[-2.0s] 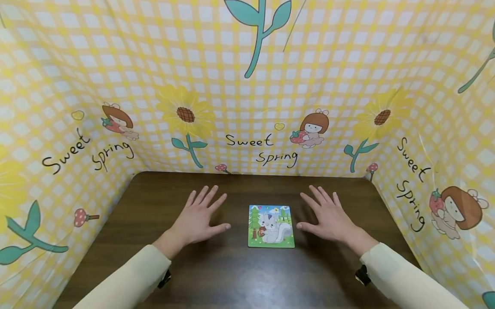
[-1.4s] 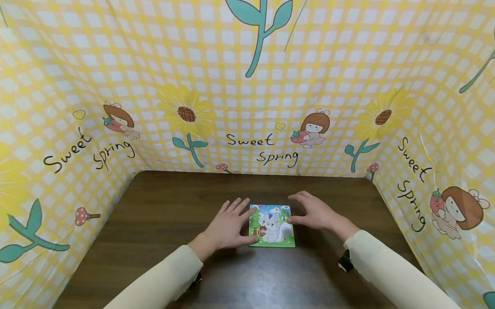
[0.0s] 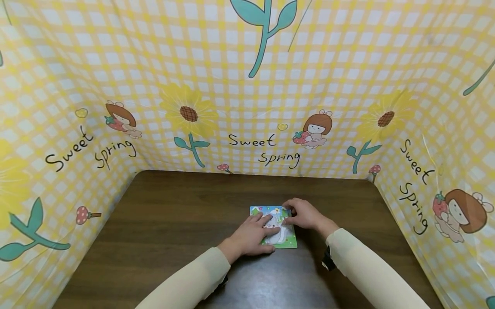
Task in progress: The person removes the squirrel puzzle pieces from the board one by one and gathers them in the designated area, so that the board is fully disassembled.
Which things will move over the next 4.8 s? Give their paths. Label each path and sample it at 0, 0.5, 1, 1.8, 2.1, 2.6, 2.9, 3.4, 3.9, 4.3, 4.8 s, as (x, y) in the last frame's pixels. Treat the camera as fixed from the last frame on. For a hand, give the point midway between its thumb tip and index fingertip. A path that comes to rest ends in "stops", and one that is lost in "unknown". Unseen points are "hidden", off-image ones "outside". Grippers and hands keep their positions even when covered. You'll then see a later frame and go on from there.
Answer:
corner puzzle piece with sky and green tree: (286, 213) (286, 213) (286, 212) (286, 212) (286, 212) (286, 212) (286, 211) (286, 212) (286, 213) (292, 212) (324, 214)
right hand: (274, 213) (273, 213) (271, 212) (271, 213) (271, 212) (272, 212) (274, 212) (275, 214) (277, 211) (287, 207) (315, 208)

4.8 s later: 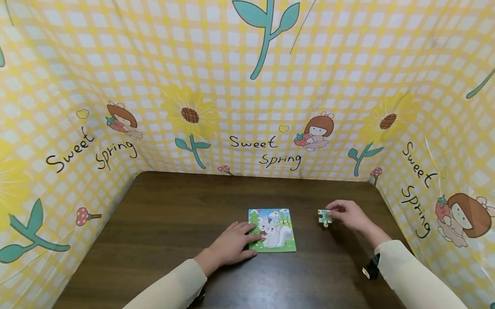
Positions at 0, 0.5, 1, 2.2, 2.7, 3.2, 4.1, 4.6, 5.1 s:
corner puzzle piece with sky and green tree: (325, 216) (340, 219) (343, 221) hidden (344, 222) stops
right hand: (317, 210) (332, 214) (337, 216) (293, 208) (269, 215) (265, 216) stops

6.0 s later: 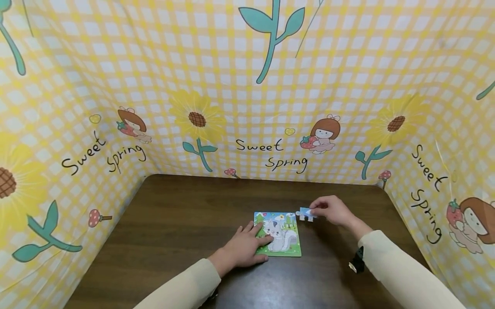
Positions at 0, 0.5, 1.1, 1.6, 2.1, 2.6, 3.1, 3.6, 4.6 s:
blue sky edge puzzle piece: (306, 214) (327, 221) stops
right hand: (300, 209) (322, 217) (322, 219) (311, 211) (268, 219) (259, 221) (257, 219) (257, 216) (262, 210)

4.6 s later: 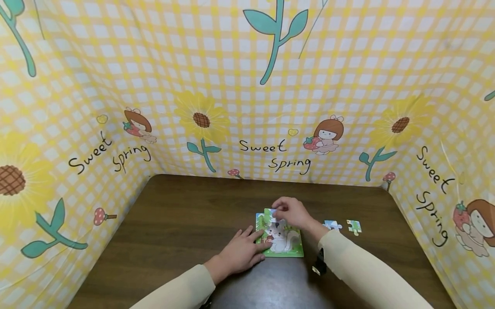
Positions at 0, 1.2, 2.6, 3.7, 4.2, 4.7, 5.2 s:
corner puzzle piece with green treetop: (270, 215) (314, 221) hidden (314, 222) stops
right hand: (265, 210) (306, 215) (284, 231) (279, 231) (279, 232) (279, 229) (292, 223)

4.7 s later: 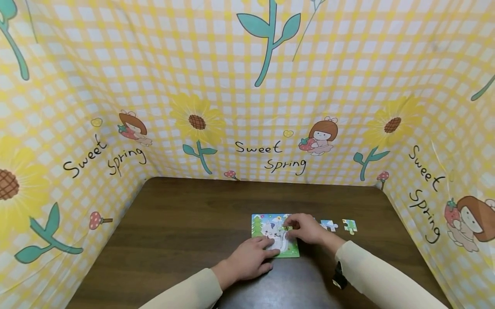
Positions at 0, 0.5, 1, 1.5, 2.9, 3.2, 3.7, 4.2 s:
edge puzzle piece with squirrel tail: (289, 233) (296, 230) (337, 242) (353, 250) (357, 248) stops
left hand: (269, 256) (269, 257) (258, 255) stops
right hand: (276, 229) (288, 223) (326, 235) (341, 243) (333, 233) (304, 225) (271, 229) (265, 231)

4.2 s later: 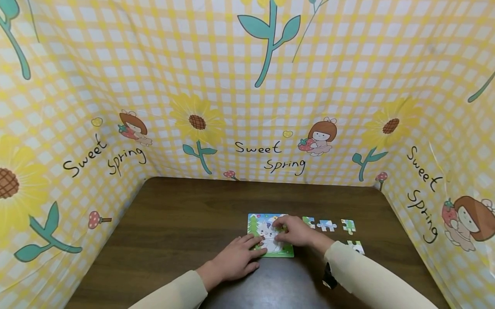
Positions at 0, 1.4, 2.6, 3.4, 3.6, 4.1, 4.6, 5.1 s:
white puzzle piece with squirrel face: (270, 234) (270, 233) (314, 236) (334, 246) stops
right hand: (264, 230) (259, 228) (305, 224) (322, 235) (322, 236) (321, 237) (317, 232) (278, 224)

